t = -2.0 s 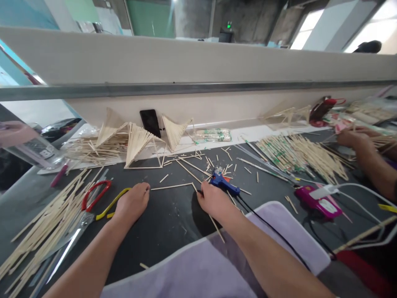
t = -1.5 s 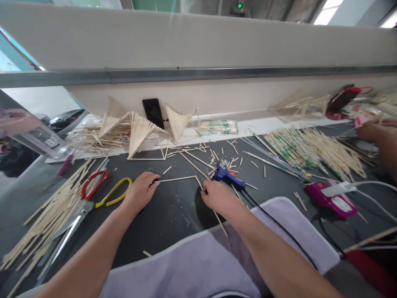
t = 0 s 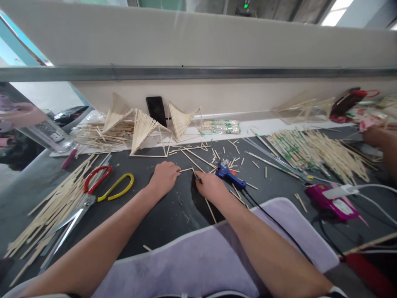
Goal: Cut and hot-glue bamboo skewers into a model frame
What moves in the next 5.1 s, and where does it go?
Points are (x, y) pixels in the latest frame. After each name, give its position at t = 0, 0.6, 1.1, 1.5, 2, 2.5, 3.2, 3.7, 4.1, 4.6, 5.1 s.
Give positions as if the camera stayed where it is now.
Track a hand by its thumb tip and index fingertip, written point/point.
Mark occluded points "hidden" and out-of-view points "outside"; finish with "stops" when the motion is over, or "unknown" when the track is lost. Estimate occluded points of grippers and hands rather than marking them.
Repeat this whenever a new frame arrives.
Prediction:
long bamboo skewer: (182, 171) (184, 170) (184, 170) (184, 170) (174, 173) (174, 173) (174, 170) (175, 169) (176, 169) (174, 165) (185, 175)
long bamboo skewer: (205, 197) (205, 198) (205, 199) (205, 198) (204, 197) (204, 196) (202, 186) (202, 186) (202, 186) (201, 185) (212, 201)
left hand: (179, 173)/(180, 172) (180, 172)/(183, 173) (179, 172)/(183, 174) (179, 172)/(182, 174) (168, 167)/(171, 168) (164, 175)/(166, 176) (164, 174)/(165, 177) (168, 177)/(163, 186) (173, 172)/(172, 172) (170, 167)/(171, 169) (182, 177)/(188, 178)
right hand: (198, 180)/(195, 176) (198, 180)/(195, 172) (198, 179)/(195, 172) (197, 178)/(194, 172) (200, 180)/(198, 177) (202, 186)/(206, 190) (203, 187)/(205, 188) (204, 187)/(205, 188) (204, 188)/(205, 188) (204, 190)/(201, 187) (200, 176)/(196, 176)

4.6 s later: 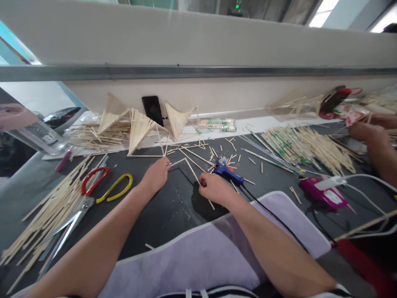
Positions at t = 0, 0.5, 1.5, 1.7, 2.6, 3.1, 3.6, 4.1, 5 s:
long bamboo skewer: (173, 164) (185, 173) (183, 180) (182, 181) (183, 182) (183, 182) (182, 183) (178, 175) (174, 177)
long bamboo skewer: (200, 183) (211, 197) (209, 208) (209, 208) (210, 209) (210, 210) (209, 208) (211, 198) (208, 194)
left hand: (168, 166)/(170, 168) (182, 175)/(187, 176) (185, 179)/(188, 184) (185, 180)/(187, 185) (183, 181)/(186, 188) (183, 182)/(186, 187) (183, 180)/(186, 184) (174, 181)/(177, 175) (166, 182)/(164, 181)
right hand: (203, 188)/(200, 185) (199, 174)/(195, 174) (190, 184)/(191, 191) (190, 185)/(191, 192) (189, 187)/(189, 192) (189, 187)/(189, 192) (188, 185)/(187, 189) (194, 175)/(195, 176) (204, 190)/(210, 193)

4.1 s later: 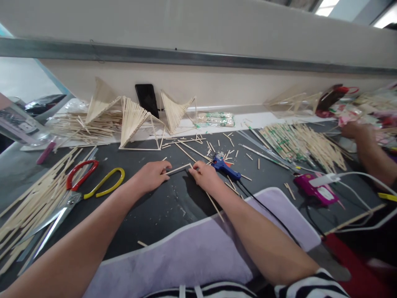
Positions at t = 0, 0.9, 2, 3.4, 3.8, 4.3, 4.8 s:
long bamboo skewer: (174, 171) (170, 172) (165, 171) (166, 163) stops
long bamboo skewer: (207, 194) (204, 190) (201, 186) (196, 182) stops
left hand: (169, 176)/(172, 170) (160, 177)/(159, 176) (145, 177)/(145, 179) (146, 168)/(146, 170) (147, 160)/(148, 161) (159, 162)/(158, 165) (123, 165)/(125, 169)
right hand: (190, 170)/(192, 171) (200, 185)/(206, 189) (199, 185)/(204, 188) (195, 181)/(199, 184) (198, 178)/(201, 182) (197, 172)/(199, 177) (200, 168)/(202, 174)

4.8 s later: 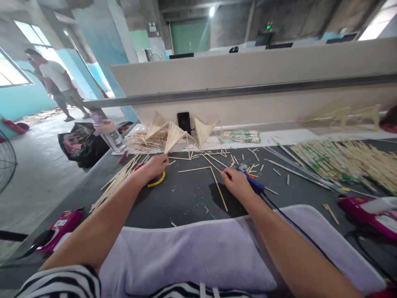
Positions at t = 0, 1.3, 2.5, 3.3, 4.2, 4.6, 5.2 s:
long bamboo skewer: (194, 170) (194, 170) (192, 158) (190, 158) (200, 175) hidden hidden
long bamboo skewer: (219, 189) (219, 189) (213, 178) (212, 178) (225, 199) (222, 205) (222, 205)
left hand: (167, 164)/(167, 167) (149, 206)/(146, 210) (186, 160)/(186, 160) (186, 163)/(186, 162) (204, 177)/(200, 184) (175, 160)/(175, 162) (201, 172)/(201, 177)
right hand: (221, 172)/(223, 178) (231, 165)/(229, 172) (218, 179)/(217, 184) (217, 184)/(211, 188) (215, 192)/(210, 193) (214, 205)/(210, 208) (234, 165)/(232, 170)

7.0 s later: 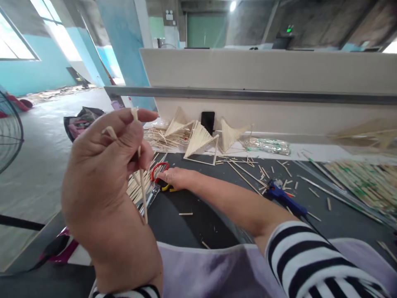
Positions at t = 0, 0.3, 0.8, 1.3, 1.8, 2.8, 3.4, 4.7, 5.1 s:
long bamboo skewer: (124, 153) (116, 158) (190, 185) (223, 197) (233, 211) (214, 184) (248, 192) (243, 181) (244, 183)
long bamboo skewer: (140, 166) (135, 179) (241, 167) (237, 184) (244, 194) (221, 180) (246, 185) (243, 176) (243, 178)
scissors with red and yellow handles: (156, 188) (179, 170) (296, 176) (287, 188) (280, 188) (265, 196) (266, 202) stops
left hand: (141, 124)/(153, 116) (142, 128)/(158, 120) (256, 168)/(256, 169) (253, 166)/(253, 172) (261, 176)/(256, 180) (234, 161)/(228, 163) (263, 179)/(259, 177) (254, 178)/(247, 180) (255, 181)/(247, 182)
right hand: (171, 190)/(159, 180) (194, 177)/(184, 164) (288, 205)/(276, 170) (274, 201)/(268, 178) (273, 200)/(267, 181) (257, 205)/(258, 199) (242, 210)/(236, 207) (255, 210)/(240, 207) (254, 211)/(241, 209)

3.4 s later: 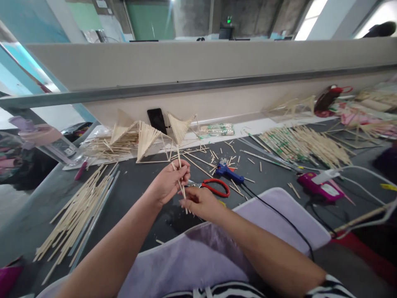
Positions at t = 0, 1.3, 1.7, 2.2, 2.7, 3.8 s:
long bamboo skewer: (179, 184) (179, 173) (180, 175) (181, 174) (180, 172) (169, 171)
long bamboo skewer: (182, 176) (179, 169) (181, 170) (180, 170) (180, 167) (170, 167)
left hand: (189, 168)/(188, 166) (186, 169)/(184, 171) (187, 170)/(185, 172) (187, 171)/(184, 172) (187, 170)/(185, 171) (171, 156)/(176, 161)
right hand: (182, 201)/(180, 199) (190, 197)/(181, 198) (190, 198)/(182, 200) (190, 199)/(183, 200) (187, 197)/(183, 201) (189, 195)/(184, 195)

